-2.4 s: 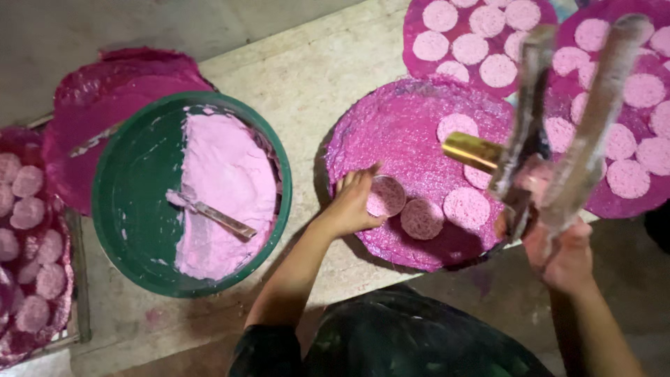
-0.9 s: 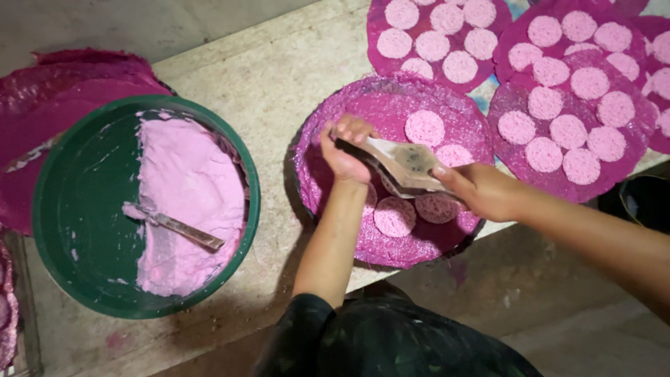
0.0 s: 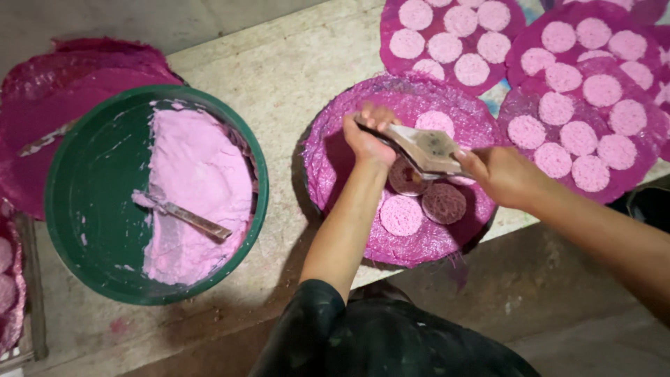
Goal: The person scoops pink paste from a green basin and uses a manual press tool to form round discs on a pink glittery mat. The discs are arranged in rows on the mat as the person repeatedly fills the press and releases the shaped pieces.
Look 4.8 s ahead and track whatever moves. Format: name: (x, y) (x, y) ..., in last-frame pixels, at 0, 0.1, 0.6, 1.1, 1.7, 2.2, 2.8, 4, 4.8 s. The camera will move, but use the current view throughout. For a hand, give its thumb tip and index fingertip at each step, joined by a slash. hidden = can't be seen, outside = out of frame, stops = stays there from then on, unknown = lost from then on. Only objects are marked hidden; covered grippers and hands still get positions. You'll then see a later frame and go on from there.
metal press body with brass barrel: (417, 168) (410, 163) (410, 149) (531, 164) (356, 256) outside outside (12, 305) (50, 303)
metal press plunger with white piston: (431, 147) (423, 142) (427, 138) (575, 156) (390, 276) outside (6, 324) outside (52, 242)
thin white ring mold: (409, 175) (409, 175) (409, 175) (406, 165) (366, 148) stops
wooden-handled spatula: (186, 216) (186, 216) (186, 216) (186, 216) (186, 216) (186, 216) hidden (121, 279) (30, 313)
left hand: (356, 108)/(363, 118) (349, 100)/(356, 112) (350, 88)/(370, 99) (420, 186)/(392, 131) (380, 289)/(395, 231) outside outside/(71, 357) (29, 287)/(24, 290) (62, 294)/(39, 265)
right hand: (452, 156)/(462, 171) (456, 150)/(457, 162) (459, 157)/(458, 174) (584, 209)/(528, 196) (422, 310)/(438, 258) outside (78, 270)/outside (133, 293)/(118, 286) outside

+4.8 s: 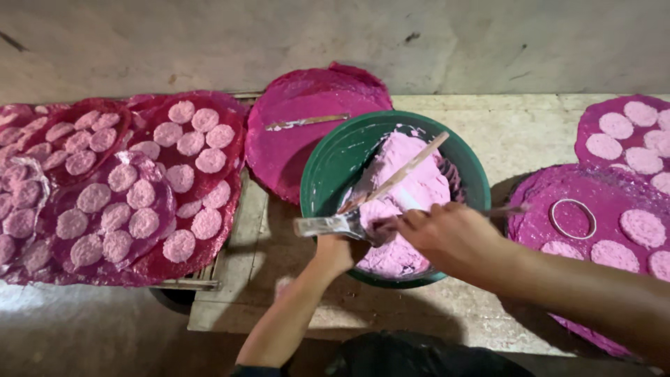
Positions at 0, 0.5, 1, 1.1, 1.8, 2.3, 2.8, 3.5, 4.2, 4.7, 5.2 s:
metal press body with brass barrel: (361, 223) (369, 220) (364, 224) (356, 220) (329, 211) (310, 197) (325, 195) (402, 224) (649, 295) outside (642, 270)
metal press plunger with white piston: (398, 180) (419, 184) (413, 186) (395, 184) (360, 169) (340, 150) (339, 128) (477, 155) outside outside outside
wooden-handled spatula: (450, 218) (470, 214) (468, 227) (465, 226) (460, 209) (451, 206) (404, 210) (432, 238) stops
left hand: (382, 221)/(366, 192) (394, 223)/(394, 203) (365, 202)/(383, 198) (364, 206)/(365, 187) (344, 203)/(331, 171) (335, 186)/(335, 179) (350, 194)/(340, 171) (406, 236)/(410, 218) outside outside outside/(653, 258)
right hand: (417, 229)/(399, 212) (440, 228)/(426, 217) (424, 238)/(412, 221) (445, 238)/(428, 221) (459, 228)/(439, 211) (472, 226)/(452, 206) (418, 237)/(408, 216) (513, 205)/(510, 148) outside outside outside

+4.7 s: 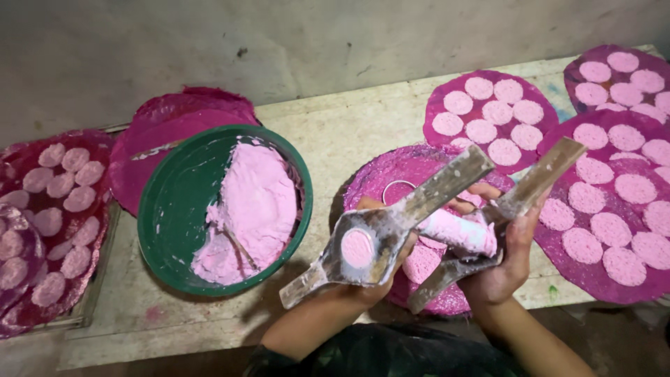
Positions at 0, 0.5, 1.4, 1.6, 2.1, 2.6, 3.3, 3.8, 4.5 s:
metal press body with brass barrel: (364, 246) (360, 240) (373, 243) (434, 216) (508, 216) (501, 210) (512, 218) (402, 257) (391, 224)
metal press plunger with white piston: (487, 232) (467, 245) (430, 244) (492, 224) (573, 248) (559, 240) (563, 256) (443, 238) (416, 212)
thin white ring mold: (400, 196) (400, 196) (400, 196) (400, 196) (400, 196) (400, 196) (399, 229) stops
left hand: (414, 236)/(398, 219) (380, 244)/(372, 226) (392, 255)/(391, 249) (379, 218)/(380, 187) (335, 168)/(336, 160) (343, 227)/(333, 212) (400, 252)/(401, 248) (347, 169)/(398, 153) (337, 172)/(348, 172)
right hand: (521, 226)/(537, 180) (473, 244)/(501, 181) (449, 299)/(430, 245) (472, 298)/(485, 262) (497, 297)/(503, 255) (491, 292)/(495, 249) (493, 301)/(502, 256) (490, 267)/(450, 297) (441, 221)/(462, 261)

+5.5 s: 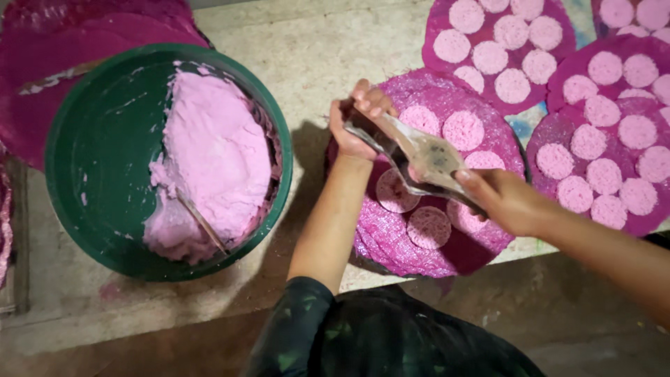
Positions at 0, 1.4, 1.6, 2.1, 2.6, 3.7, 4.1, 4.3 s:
metal press body with brass barrel: (408, 176) (542, 172) (503, 170) (395, 150) (390, 147) (396, 126) (432, 120) (492, 135)
metal press plunger with white piston: (433, 159) (611, 195) (557, 187) (412, 129) (407, 129) (406, 109) (469, 121) (530, 137)
thin white ring mold: (398, 190) (388, 142) (389, 147) (383, 155) (383, 155) (383, 155) (392, 150) (393, 151)
left hand: (337, 99)/(355, 102) (389, 170)/(379, 102) (394, 160)/(367, 90) (309, 77)/(335, 91) (320, 85)/(336, 101) (313, 56)/(340, 76) (374, 149)/(386, 98) (381, 175)/(406, 113)
right hand: (464, 174)/(472, 205) (630, 252)/(541, 210) (583, 226)/(512, 199) (443, 137)/(454, 177) (436, 134)/(457, 162) (430, 121)/(440, 147) (504, 151)/(462, 173) (560, 186)/(494, 182)

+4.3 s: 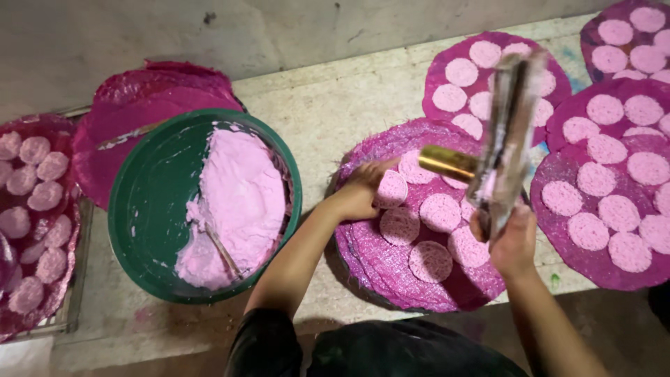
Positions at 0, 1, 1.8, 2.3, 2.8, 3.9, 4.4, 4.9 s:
metal press body with brass barrel: (476, 173) (309, 129) (298, 134) stops
metal press plunger with white piston: (508, 173) (296, 125) (285, 137) stops
thin white ring mold: (387, 188) (274, 298) (271, 283) (270, 276) stops
round pink glittery mat: (429, 214) (429, 214) (425, 211) (426, 209) (418, 198) (484, 186) (622, 104) (611, 73)
left hand: (381, 212)/(398, 157) (275, 322)/(255, 273) (342, 242)/(343, 219) (361, 224)/(355, 215) (355, 217)/(349, 214) (482, 189)/(485, 150) (595, 94)/(609, 60) (505, 154)/(500, 130)
right hand: (528, 213)/(476, 214) (302, 154)/(311, 150) (500, 174)/(501, 166) (511, 188)/(517, 189) (503, 176)/(506, 171) (617, 149)/(607, 136) outside outside

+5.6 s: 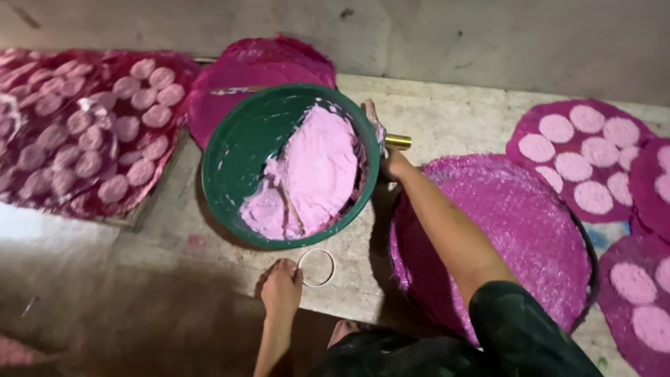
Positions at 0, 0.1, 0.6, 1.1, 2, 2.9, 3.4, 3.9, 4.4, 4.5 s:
metal press body with brass barrel: (383, 140) (383, 139) (482, 168) (427, 318) (245, 235) (230, 184) (226, 192) (231, 187) (222, 163) (240, 180)
metal press plunger with white piston: (374, 134) (374, 132) (488, 163) (475, 342) (269, 179) (241, 140) (237, 150) (241, 146) (238, 112) (274, 135)
thin white ring mold: (315, 267) (313, 266) (448, 269) (454, 265) stops
wooden-handled spatula: (290, 204) (290, 204) (290, 204) (290, 204) hidden (296, 164) (273, 184) (274, 163) (276, 136) (264, 144)
left hand: (300, 269)/(291, 265) (298, 264)/(292, 263) (435, 251)/(426, 217) (477, 329)/(493, 293) (210, 238)/(233, 229) (203, 162)/(198, 159) (202, 163)/(197, 160) (206, 160)/(198, 157) (195, 149)/(175, 117) (213, 170)/(205, 124)
right hand: (374, 155)/(381, 145) (377, 148)/(384, 141) (532, 216)/(510, 193) (531, 374)/(516, 310) (302, 154)/(273, 138) (286, 160)/(291, 162) (268, 189)/(270, 181) (270, 173)/(274, 178) (288, 142)/(285, 136) (272, 144)/(273, 144)

